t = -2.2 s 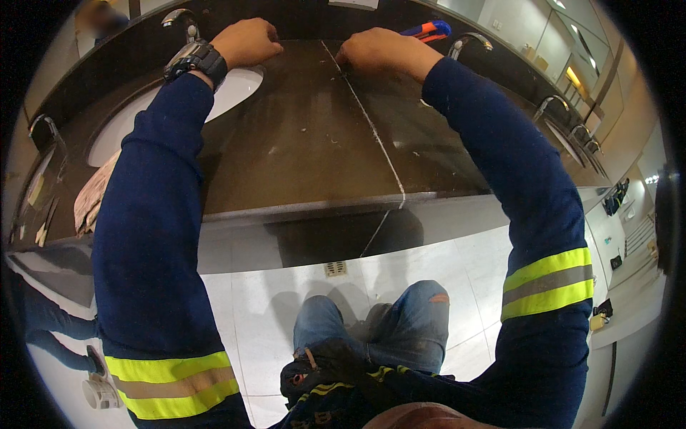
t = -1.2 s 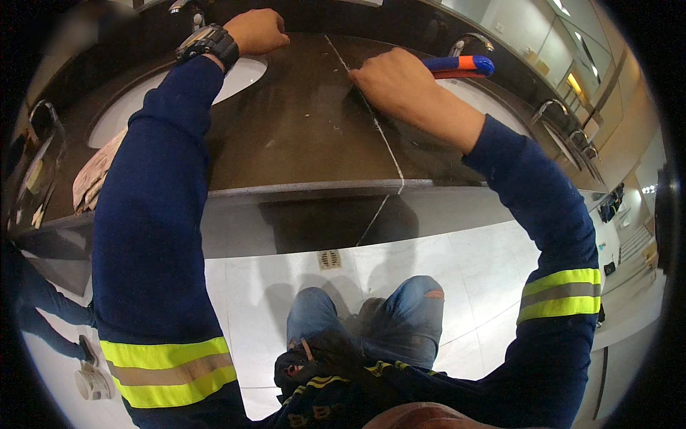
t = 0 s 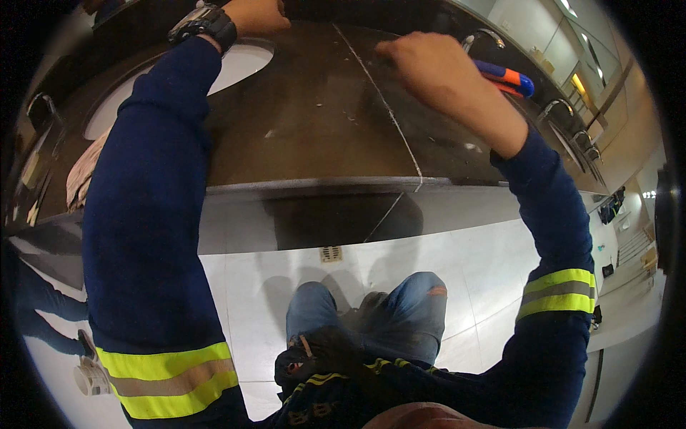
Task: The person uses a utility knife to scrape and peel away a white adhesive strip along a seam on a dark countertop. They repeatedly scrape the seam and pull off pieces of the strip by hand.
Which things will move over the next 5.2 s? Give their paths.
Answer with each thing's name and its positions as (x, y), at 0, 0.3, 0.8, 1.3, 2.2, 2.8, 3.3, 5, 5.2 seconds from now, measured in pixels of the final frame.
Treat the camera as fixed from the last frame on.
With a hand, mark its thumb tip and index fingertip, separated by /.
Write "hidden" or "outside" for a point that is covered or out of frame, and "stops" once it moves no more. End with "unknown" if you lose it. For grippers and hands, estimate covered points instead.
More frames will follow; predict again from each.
blue and orange utility knife: (479, 71) (487, 93) (456, 58) (461, 48) (513, 86) (558, 128) (489, 124) (583, 212) (553, 136)
left hand: (282, 26)/(271, 23) (285, 29)/(279, 21) (283, 31)/(278, 24) (274, 28)/(269, 22) (275, 28)/(269, 21) (274, 28)/(269, 21) (283, 29)/(276, 22) (280, 27)/(270, 22) (298, 16)/(292, 8)
right hand: (402, 64)/(387, 55) (402, 75)/(384, 64) (384, 67)/(376, 61) (385, 72)/(377, 65) (427, 111)/(413, 107) (466, 153)/(445, 146) (417, 107)/(412, 98) (470, 181)/(461, 162) (517, 112)/(503, 87)

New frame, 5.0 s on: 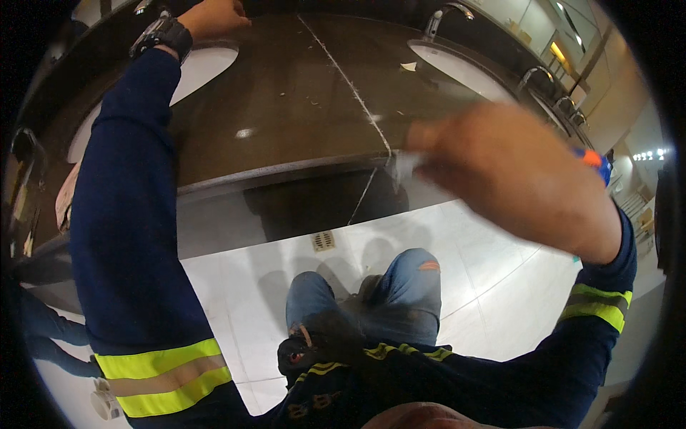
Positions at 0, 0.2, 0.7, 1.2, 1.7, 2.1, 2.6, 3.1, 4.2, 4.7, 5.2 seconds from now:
blue and orange utility knife: (557, 163) (516, 91) (506, 132) (506, 132) (507, 131) (447, 114) (462, 121) (474, 123) (493, 108) (471, 113) (499, 167)
left hand: (243, 25)/(233, 22) (257, 12)/(252, 5) (338, 217)/(369, 155) (353, 232)/(375, 136) (350, 223)/(382, 155) (276, 127)/(266, 80) (226, 118)/(191, 97) (227, 117)/(190, 98) (216, 104)/(187, 92) (211, 111)/(180, 99) (206, 116)/(171, 104)
right hand: (434, 144)/(423, 127) (472, 71)/(457, 50) (462, 84)/(464, 74) (463, 90)/(462, 82) (467, 87)/(466, 77) (404, 113)/(394, 98) (392, 126)/(390, 111) (404, 132)/(403, 116) (476, 38)/(439, 28) (408, 87)/(374, 66) (438, 163)/(402, 131)

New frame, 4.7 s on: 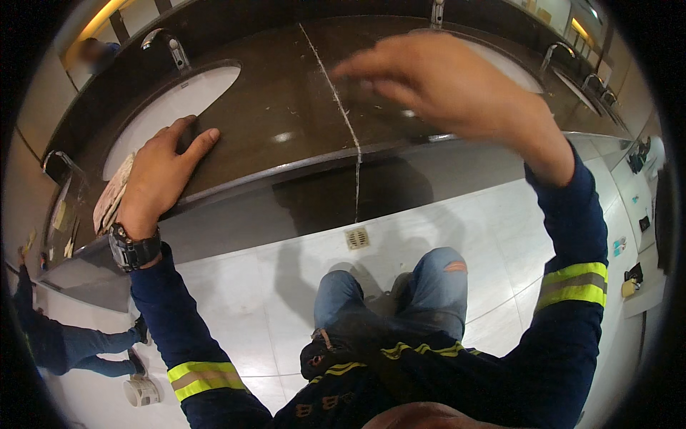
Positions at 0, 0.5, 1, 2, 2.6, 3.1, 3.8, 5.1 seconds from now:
blue and orange utility knife: (461, 97) (495, 154) (503, 159) (503, 155) (504, 145) (490, 112) (483, 91) (464, 67)
left hand: (212, 131)/(190, 122) (207, 136)/(182, 127) (206, 141)/(185, 132) (209, 151)/(186, 132) (200, 139)/(178, 139) (209, 141)/(183, 133) (209, 137)/(183, 132) (200, 134)/(179, 144)
right hand: (385, 80)/(348, 66) (428, 157)/(382, 128) (430, 153)/(378, 124) (430, 147)/(380, 123) (420, 134)/(381, 119) (407, 113)/(375, 102) (402, 96)/(375, 95) (376, 82)/(371, 83)

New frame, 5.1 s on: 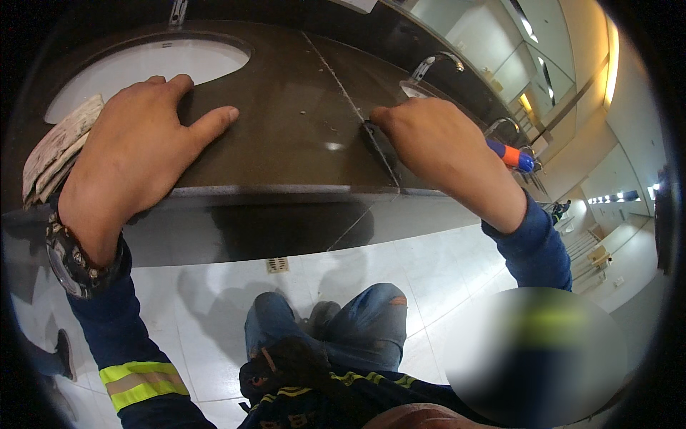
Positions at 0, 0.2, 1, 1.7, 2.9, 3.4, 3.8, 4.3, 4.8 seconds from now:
blue and orange utility knife: (477, 146) (474, 144) (491, 116) (484, 226) (489, 220) (483, 222) (478, 230) (472, 235) (465, 243)
left hand: (215, 107)/(169, 108) (213, 107)/(168, 108) (217, 109)/(178, 100) (356, 174)/(357, 103) (383, 221)/(355, 125) (371, 236)/(384, 163) (363, 201)/(371, 161) (265, 151)/(240, 91) (218, 117)/(159, 106)
right hand: (400, 129)/(391, 126) (409, 129)/(385, 122) (461, 92)/(450, 73) (475, 206)/(474, 187) (473, 208)/(473, 189) (473, 208)/(475, 188) (475, 207)/(476, 188) (472, 210)/(474, 191) (485, 222)/(481, 209)

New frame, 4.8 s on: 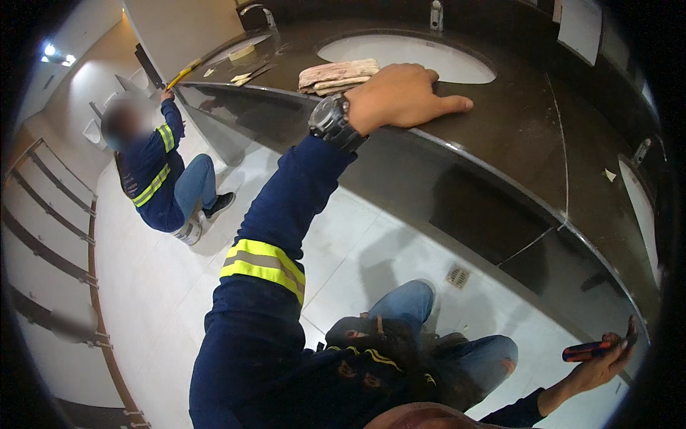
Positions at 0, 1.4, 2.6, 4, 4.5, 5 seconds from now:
blue and orange utility knife: (598, 347) (481, 389) (481, 389) (490, 302) (482, 286) (501, 260)
left hand: (466, 108)/(425, 85) (411, 60)/(399, 62) (444, 33)/(429, 30) (472, 318)/(489, 295) (501, 280)/(508, 282) (511, 261)/(516, 270)
right hand: (624, 343)/(630, 329) (469, 416)/(476, 420) (462, 426)/outside (464, 323)/(497, 314) (468, 300)/(490, 286) (484, 268)/(504, 256)

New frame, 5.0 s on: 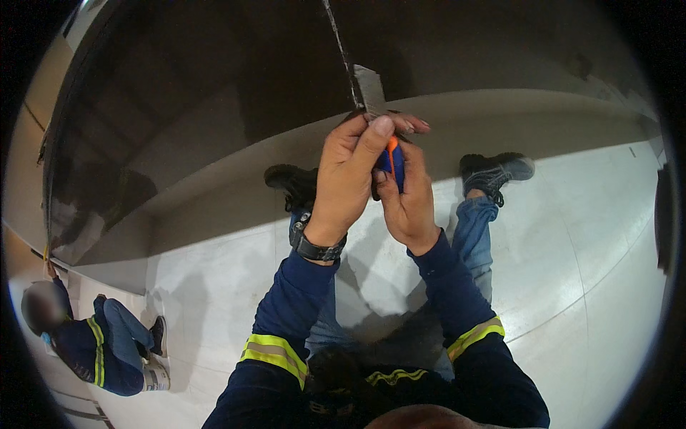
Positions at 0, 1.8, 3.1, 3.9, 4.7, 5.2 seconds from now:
blue and orange utility knife: (389, 145) (388, 194) (389, 168) (382, 174) (384, 175) (377, 179)
left hand: (382, 119)/(410, 129) (387, 159)/(403, 154) (369, 126)/(401, 131) (366, 133)/(401, 138) (378, 130)/(411, 141) (367, 132)/(401, 141)
right hand: (375, 173)/(387, 136) (401, 221)/(401, 171) (379, 186)/(395, 136) (371, 193)/(391, 143) (373, 193)/(394, 145) (360, 201)/(384, 151)

